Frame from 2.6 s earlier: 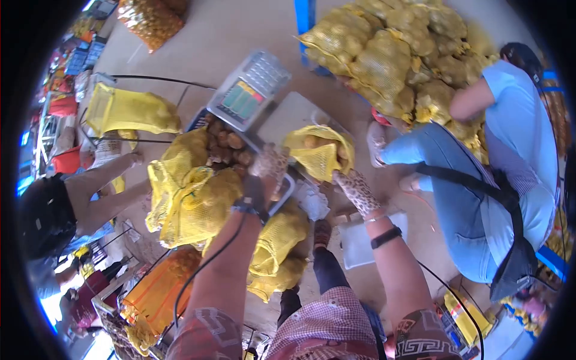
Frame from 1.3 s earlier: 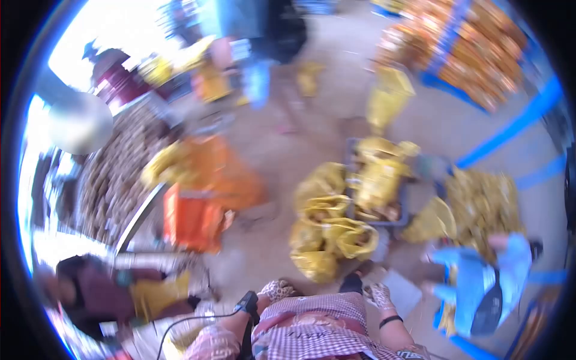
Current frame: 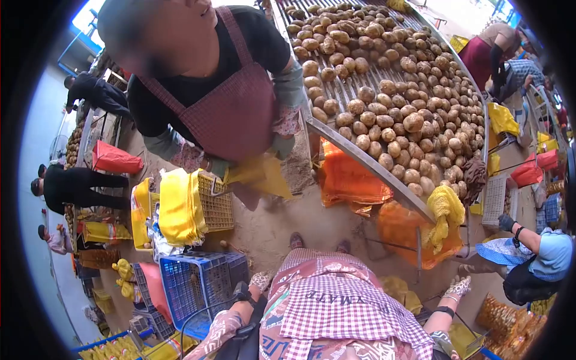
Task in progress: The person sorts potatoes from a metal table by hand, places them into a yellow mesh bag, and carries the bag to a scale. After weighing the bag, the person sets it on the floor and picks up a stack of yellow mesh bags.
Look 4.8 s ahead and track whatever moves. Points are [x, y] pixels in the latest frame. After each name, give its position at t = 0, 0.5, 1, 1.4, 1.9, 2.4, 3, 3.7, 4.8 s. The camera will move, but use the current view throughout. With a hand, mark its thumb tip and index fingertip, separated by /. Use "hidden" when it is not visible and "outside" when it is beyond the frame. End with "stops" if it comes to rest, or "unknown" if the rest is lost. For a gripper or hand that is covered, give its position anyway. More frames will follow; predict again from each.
round potato: [413, 122] [413, 122] [413, 122] [413, 122] [413, 122] [413, 122] [406, 109] [332, 128] [249, 155]
small brown potato: hidden hidden hidden hidden hidden hidden hidden [386, 87] [249, 137]
left hand: [270, 277]/[270, 277] [255, 239]/[256, 242] [302, 179]/[299, 180] [282, 186]/[279, 186] [254, 236]/[255, 236] [257, 227]/[258, 228] [361, 139]/[359, 134] [324, 105]/[339, 111] [239, 137]/[249, 135]
right hand: [469, 275]/[470, 282] [445, 316]/[442, 324] outside outside [352, 260]/[360, 252] [410, 144]/[426, 138] [406, 111]/[412, 100] [379, 100]/[381, 91] [367, 100]/[369, 91]

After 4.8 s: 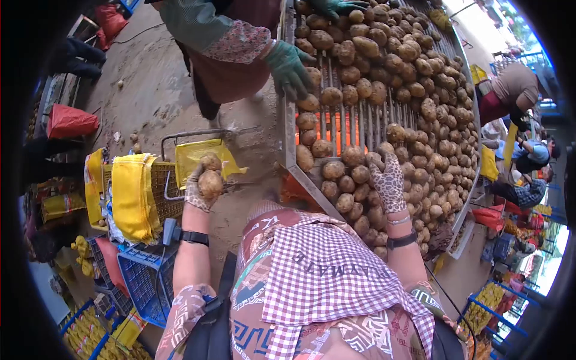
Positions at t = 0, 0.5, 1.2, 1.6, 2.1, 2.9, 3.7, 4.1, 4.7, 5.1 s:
small round potato: hidden [357, 153] [334, 190] [338, 183] [335, 197] [226, 189] hidden hidden hidden hidden
oval potato: hidden hidden hidden [396, 120] [347, 175] [222, 168] hidden hidden hidden hidden
large muddy potato: hidden hidden [414, 166] [411, 162] [407, 158] [298, 194] [253, 183] [300, 198] hidden hidden
left hand: [199, 162]/[211, 160] [214, 158]/[228, 157] [337, 167]/[345, 176] [343, 159]/[349, 155] [331, 164]/[350, 173] [201, 171]/[226, 162] [209, 167]/[216, 163] [290, 189]/[302, 190] [258, 210]/[257, 205] [240, 267]/[242, 269]
right hand: [371, 164]/[378, 148] [352, 167]/[358, 144] [382, 159]/[390, 144] [379, 140]/[378, 122] [396, 162]/[412, 152] [316, 212]/[295, 161] [264, 189]/[261, 160] [301, 215]/[307, 176] [365, 204]/[383, 181] [355, 201]/[372, 177]

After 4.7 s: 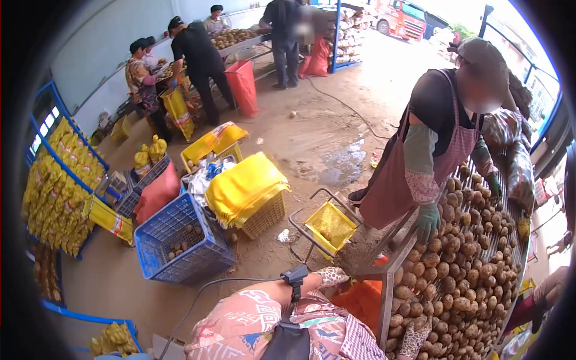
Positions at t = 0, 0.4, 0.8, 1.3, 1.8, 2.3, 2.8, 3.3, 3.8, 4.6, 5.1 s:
large muddy potato: hidden hidden hidden [413, 331] [409, 343] [407, 341] stops
left hand: [348, 280]/[344, 279] [271, 306]/[267, 310] [266, 312]/[264, 315] [288, 297]/[287, 295] [395, 318]/[410, 305] [402, 315]/[410, 303] [409, 317]/[417, 308] [406, 315]/[414, 306] stops
right hand: [409, 327]/[431, 317] [405, 321]/[427, 309] [402, 322]/[425, 311] [402, 330]/[419, 323] [394, 342]/[414, 341] [395, 342]/[410, 336] [398, 342]/[411, 335] [395, 341]/[410, 334] [398, 342]/[410, 335] [400, 344]/[411, 336] [392, 342]/[412, 339]

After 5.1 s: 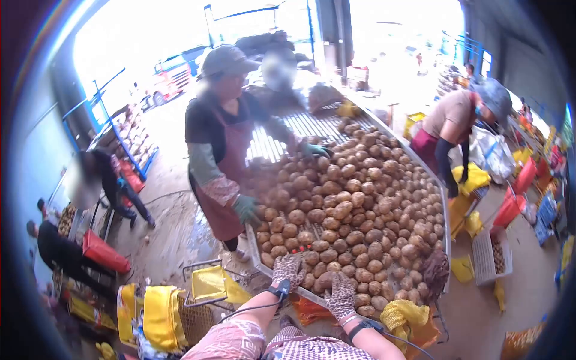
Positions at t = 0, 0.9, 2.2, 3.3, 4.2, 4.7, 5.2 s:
large muddy potato: [327, 282] [327, 282] [328, 280] [323, 276] [353, 262] [398, 269] [393, 261]
right hand: [327, 292]/[335, 273] [328, 293]/[336, 273] [324, 290]/[333, 273] [315, 280]/[333, 267] [346, 263]/[360, 254] [390, 270]/[405, 264] [387, 264]/[400, 253]

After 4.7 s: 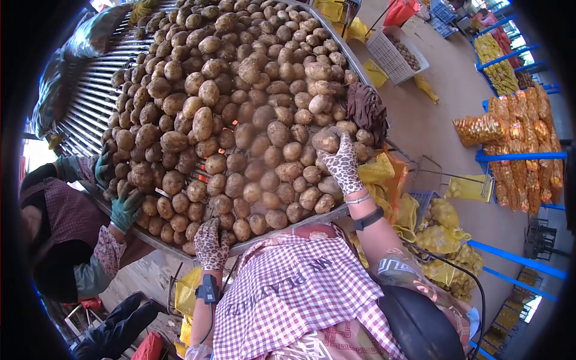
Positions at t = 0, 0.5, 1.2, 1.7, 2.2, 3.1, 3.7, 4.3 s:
large muddy potato: [326, 141] [314, 137] [271, 103] [262, 139] [239, 226] [239, 202] [191, 231] [181, 220]
left hand: [224, 233]/[217, 219] [224, 237]/[218, 221] [221, 240]/[212, 224] [213, 235]/[207, 222] [229, 250]/[210, 231] [190, 252]/[167, 249] [187, 255]/[163, 252] [192, 250]/[165, 247]
right hand: [317, 150]/[330, 129] [308, 144]/[315, 122] [261, 113]/[260, 93] [246, 137]/[248, 126] [230, 237]/[218, 215] [239, 231]/[219, 190] [188, 255]/[174, 228] [179, 230]/[166, 214]

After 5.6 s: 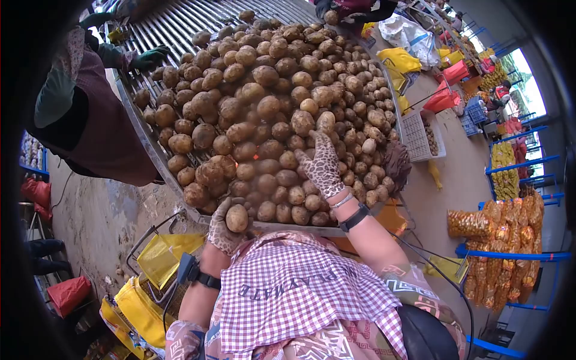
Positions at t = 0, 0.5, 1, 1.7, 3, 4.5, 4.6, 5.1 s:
smooth pale potato: [237, 219] [257, 212] [257, 226] [215, 258] hidden hidden hidden hidden
long pale potato: [325, 124] [322, 132] [254, 188] [223, 211] hidden hidden hidden hidden
large mottled potato: [302, 122] [302, 122] [302, 122] [302, 122] [304, 122] [261, 199] [265, 201] [261, 211]
round brown potato: hidden hidden hidden hidden [322, 96] [322, 96] [323, 96] [268, 163]
left hand: [227, 198]/[240, 199] [246, 183]/[264, 180] [239, 188]/[266, 185] [192, 231]/[206, 212] [151, 253]/[166, 243] [250, 164]/[273, 161] [251, 166]/[277, 165] [240, 166]/[262, 167]
right hand: [295, 155]/[308, 133] [337, 126]/[318, 122] [272, 185]/[258, 167] [226, 215]/[205, 190] [298, 136]/[314, 118] [297, 119]/[300, 112] [315, 101]/[322, 91] [272, 175]/[259, 145]

